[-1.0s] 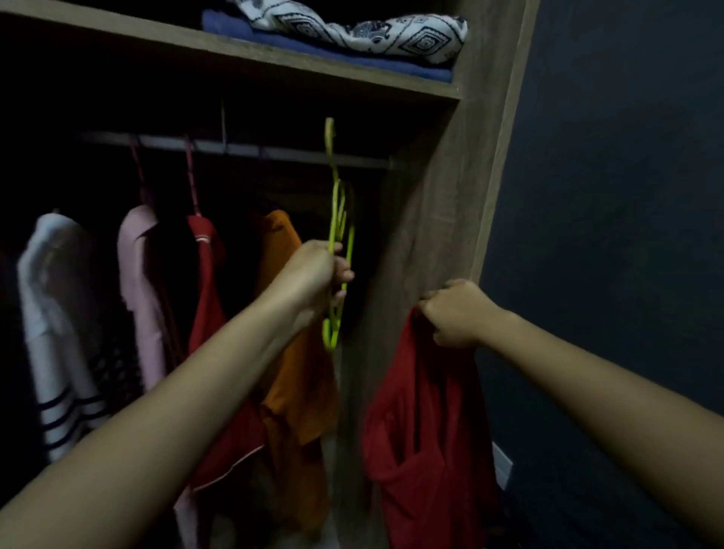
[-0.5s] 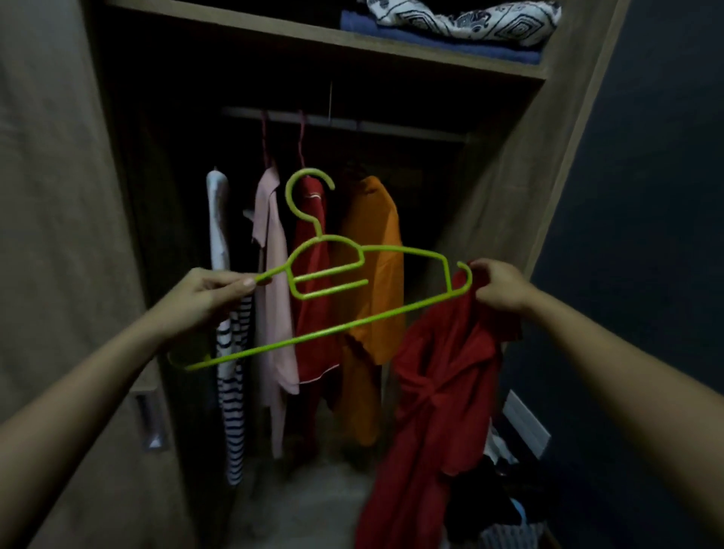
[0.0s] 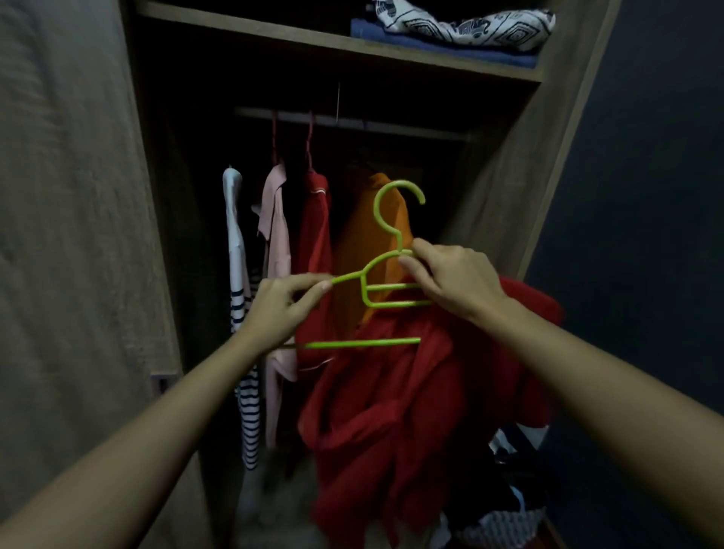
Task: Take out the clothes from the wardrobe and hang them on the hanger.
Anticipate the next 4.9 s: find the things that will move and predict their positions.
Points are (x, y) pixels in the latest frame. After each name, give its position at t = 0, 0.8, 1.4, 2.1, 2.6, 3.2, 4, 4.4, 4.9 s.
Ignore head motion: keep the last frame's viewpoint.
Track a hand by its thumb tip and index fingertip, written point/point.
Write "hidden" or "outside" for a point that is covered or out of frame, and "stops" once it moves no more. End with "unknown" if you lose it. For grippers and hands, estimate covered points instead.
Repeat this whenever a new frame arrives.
lime green plastic hanger: (396, 292) (430, 318) (417, 292) (364, 276) (402, 263) (452, 211) (431, 161) (425, 171) (425, 163)
red polo shirt: (413, 413) (434, 440) (376, 424) (343, 415) (361, 399) (440, 334) (437, 273) (440, 281) (442, 277)
orange shirt: (364, 255) (364, 255) (364, 255) (364, 255) (364, 255) (384, 275) (398, 265) (398, 282) (383, 281)
left hand: (321, 278)/(327, 270) (300, 364)/(288, 364) (324, 292)/(308, 270) (260, 267)/(273, 264) (333, 264)/(325, 271) (402, 187)/(383, 180) (412, 192)/(382, 174) (400, 206)/(373, 186) (369, 181)/(354, 154)
right hand: (397, 263)/(415, 257) (434, 296)/(453, 292) (433, 260)/(441, 275) (457, 266)/(438, 275) (399, 264)/(398, 259) (430, 236)/(434, 229) (431, 180)/(425, 181) (443, 193)/(446, 196) (405, 199)/(415, 171)

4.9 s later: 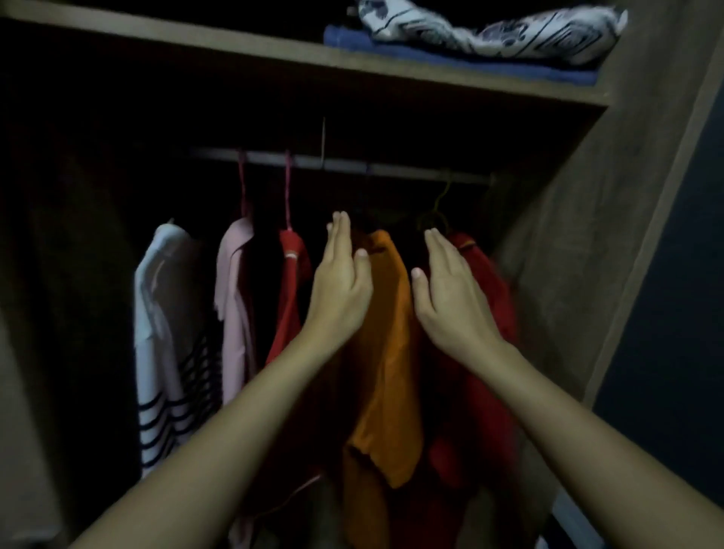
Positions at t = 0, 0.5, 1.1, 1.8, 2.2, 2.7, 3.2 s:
wooden sliding wardrobe door: (20, 453) (20, 453) outside outside (204, 360) (315, 357) (316, 387)
left hand: (353, 249)/(332, 210) (73, 465)/(104, 395) outside/(9, 442) (184, 480)/(237, 442) (371, 478)/(412, 443) (485, 475)/(528, 440) (514, 478)/(540, 439)
right hand: (407, 274)/(422, 232) outside/(130, 524) outside outside outside outside outside

